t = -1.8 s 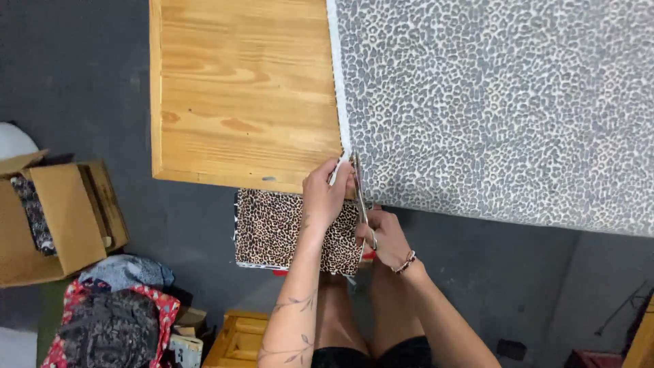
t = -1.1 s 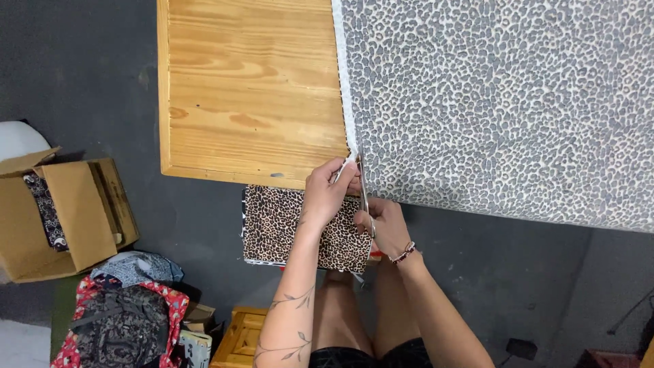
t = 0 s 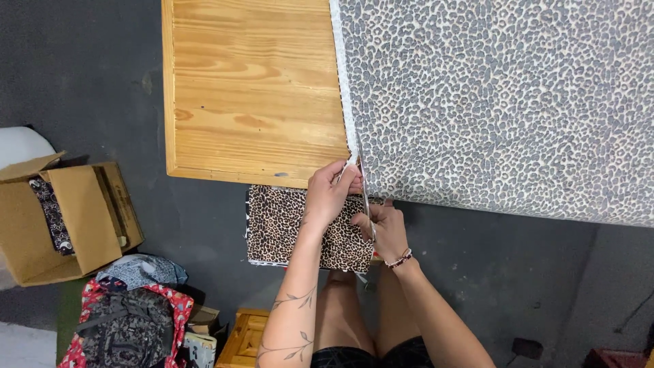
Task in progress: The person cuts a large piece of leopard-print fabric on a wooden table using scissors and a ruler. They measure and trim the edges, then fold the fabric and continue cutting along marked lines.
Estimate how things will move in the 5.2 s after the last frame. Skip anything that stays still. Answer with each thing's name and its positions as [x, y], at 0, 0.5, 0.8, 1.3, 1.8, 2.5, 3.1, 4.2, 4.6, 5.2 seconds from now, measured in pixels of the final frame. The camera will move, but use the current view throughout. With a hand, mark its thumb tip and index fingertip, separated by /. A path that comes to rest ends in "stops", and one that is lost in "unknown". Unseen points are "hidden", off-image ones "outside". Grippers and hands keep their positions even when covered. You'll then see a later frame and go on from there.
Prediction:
metal scissors: [366, 199] [364, 187] [364, 184] [366, 178] [365, 168] [362, 156] [361, 143] [357, 116] [357, 117] [356, 90]
large leopard-print fabric: [505, 104] [508, 92] [509, 88] [516, 79] [523, 68] [552, 47] [558, 41] [542, 30] [540, 28] [536, 6]
left hand: [354, 168]/[362, 175] [352, 172]/[360, 180] [352, 172]/[360, 180] [350, 171]/[358, 183] [350, 174]/[356, 184] [351, 176]/[357, 187] [349, 179]/[357, 190] [352, 178]/[359, 191] [335, 148]/[339, 152] [346, 43]/[341, 52]
right hand: [348, 210]/[361, 232] [345, 201]/[361, 224] [347, 200]/[363, 224] [346, 191]/[366, 217] [348, 179]/[364, 208] [343, 170]/[360, 198] [341, 153]/[360, 184] [337, 120]/[357, 154] [339, 123]/[360, 153] [339, 102]/[357, 134]

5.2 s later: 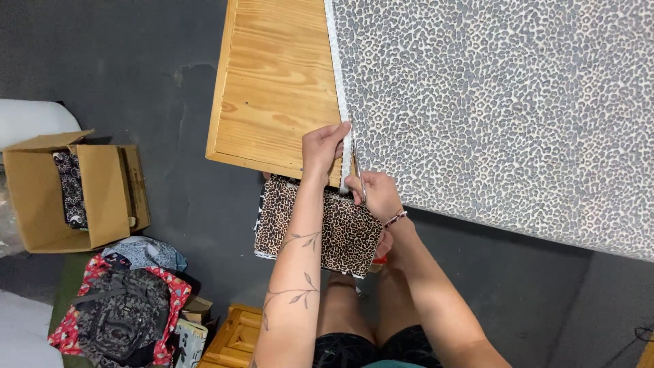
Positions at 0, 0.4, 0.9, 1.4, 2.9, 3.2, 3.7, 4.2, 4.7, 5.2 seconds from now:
metal scissors: [357, 164] [357, 164] [356, 153] [358, 153] [359, 145] [354, 140] [351, 128] [352, 132] [351, 128] [352, 123]
large leopard-print fabric: [498, 112] [491, 108] [495, 96] [498, 90] [498, 32] [492, 47] [494, 24] [482, 30] stops
left hand: [349, 125]/[345, 128] [348, 125]/[345, 128] [348, 127]/[345, 127] [348, 126]/[346, 126] [340, 95]/[337, 91] [338, 93]/[335, 91] [344, 101]/[339, 96] [346, 105]/[339, 98] stops
right hand: [342, 173]/[358, 199] [341, 172]/[360, 198] [339, 160]/[357, 186] [341, 159]/[361, 183] [345, 166]/[360, 184] [344, 154]/[348, 174] [335, 141]/[347, 162] [333, 139]/[347, 161] [333, 137]/[349, 162] [334, 127]/[350, 158]

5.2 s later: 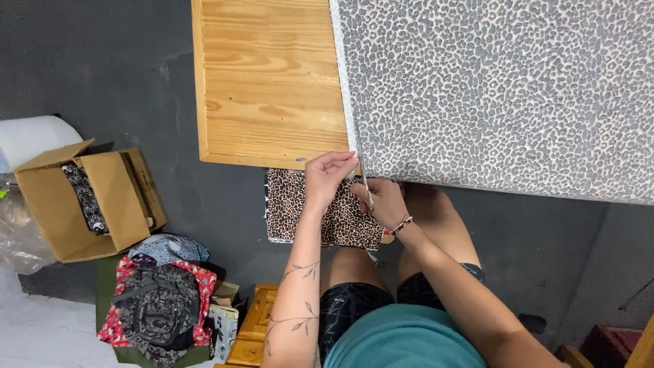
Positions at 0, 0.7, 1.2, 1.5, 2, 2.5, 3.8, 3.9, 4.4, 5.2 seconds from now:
metal scissors: [365, 176] [363, 169] [430, 179] [548, 50] [475, 33] outside outside outside [573, 14] [492, 51]
large leopard-print fabric: [501, 96] [498, 82] [507, 52] [565, 27] [508, 49] [452, 42] [447, 66] [439, 90] [442, 84] [441, 98]
left hand: [360, 160]/[354, 150] [359, 161]/[353, 152] [342, 137]/[334, 131] [332, 120]/[329, 111] [317, 73]/[301, 77] [262, 29]/[255, 39] [275, 21]/[250, 16] [286, 18]/[268, 26] [258, 2]/[239, 7] [267, 129]/[265, 130]
right hand: [347, 182]/[362, 209] [346, 173]/[361, 200] [400, 199]/[422, 203] [523, 68]/[590, 43] [481, 65]/[496, 62] outside outside outside [523, 33]/[535, 64] [460, 75]/[508, 82]

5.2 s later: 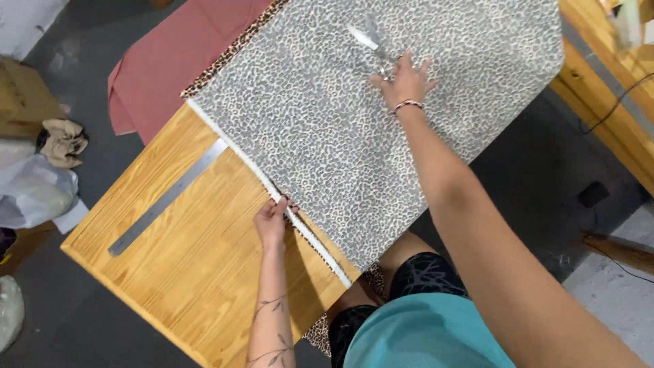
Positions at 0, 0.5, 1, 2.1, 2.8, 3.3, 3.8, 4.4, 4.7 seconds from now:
metal scissors: [378, 51] [343, 129] [303, 207] [283, 198] stops
large leopard-print fabric: [373, 97] [377, 98] [369, 97] [360, 103] stops
left hand: [283, 201]/[282, 203] [284, 199]/[286, 201] [276, 192]/[282, 200] [262, 181]/[267, 186] [263, 182]/[265, 183] [260, 175]/[264, 179] stops
right hand: [371, 76]/[404, 58] [334, 155]/[355, 151] [304, 224]/[319, 235] [273, 206]/[298, 222] [270, 202]/[295, 215] [273, 204]/[294, 214] [276, 205]/[301, 215] [275, 207]/[301, 217] [273, 210]/[300, 217]

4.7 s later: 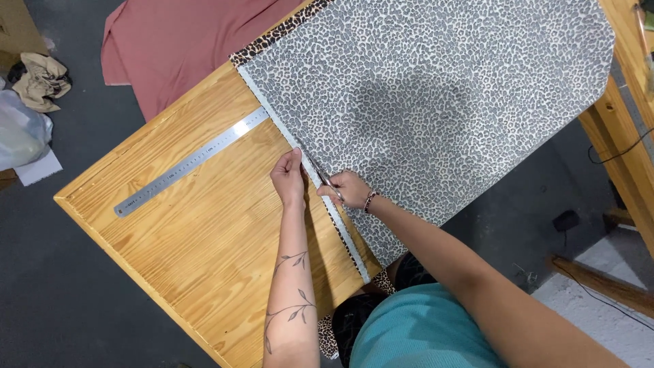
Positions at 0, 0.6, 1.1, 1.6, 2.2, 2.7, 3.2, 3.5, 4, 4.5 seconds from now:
metal scissors: [322, 174] [320, 171] [317, 170] [309, 157] [309, 160] [307, 154] [304, 150] [298, 145] [296, 142] [295, 138]
left hand: [295, 151]/[299, 153] [295, 150]/[298, 151] [294, 151]/[298, 153] [294, 151]/[297, 152] [294, 153]/[298, 154] [295, 151]/[299, 152] [274, 117]/[277, 122] [274, 120]/[276, 122] [273, 120]/[275, 122] [265, 102]/[265, 104]
right hand: [312, 189]/[337, 201] [314, 185]/[333, 200] [308, 183]/[330, 197] [308, 175]/[318, 186] [302, 173]/[319, 189] [300, 169]/[320, 181] [291, 162]/[317, 179] [285, 156]/[309, 172] [285, 156]/[310, 172] [284, 150]/[306, 168]

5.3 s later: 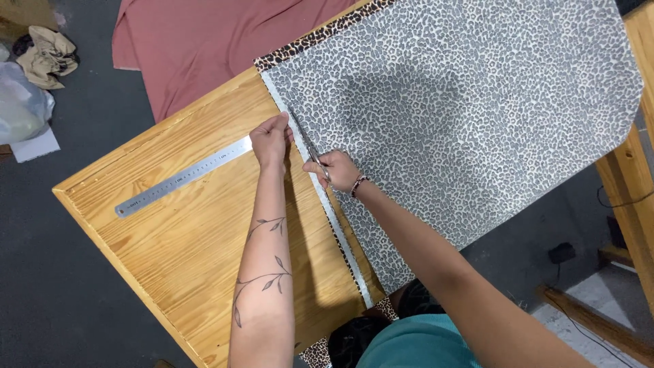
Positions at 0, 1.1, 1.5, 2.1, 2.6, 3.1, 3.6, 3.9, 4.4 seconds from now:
metal scissors: [311, 149] [309, 138] [307, 139] [304, 132] [303, 130] [301, 125] [297, 117] [296, 119] [291, 106]
left hand: [286, 114]/[287, 116] [274, 82]/[266, 81] [271, 82]/[264, 79] [271, 82]/[264, 79] [271, 82]/[265, 80] [272, 84]/[266, 81] [272, 83]/[265, 81] [271, 65]/[264, 70] [267, 70]/[259, 69]
right hand: [298, 166]/[321, 185] [299, 148]/[319, 170] [296, 155]/[318, 173] [292, 141]/[312, 164] [291, 142]/[314, 164] [286, 137]/[310, 157] [282, 128]/[306, 150] [282, 131]/[304, 152] [277, 111]/[298, 141]

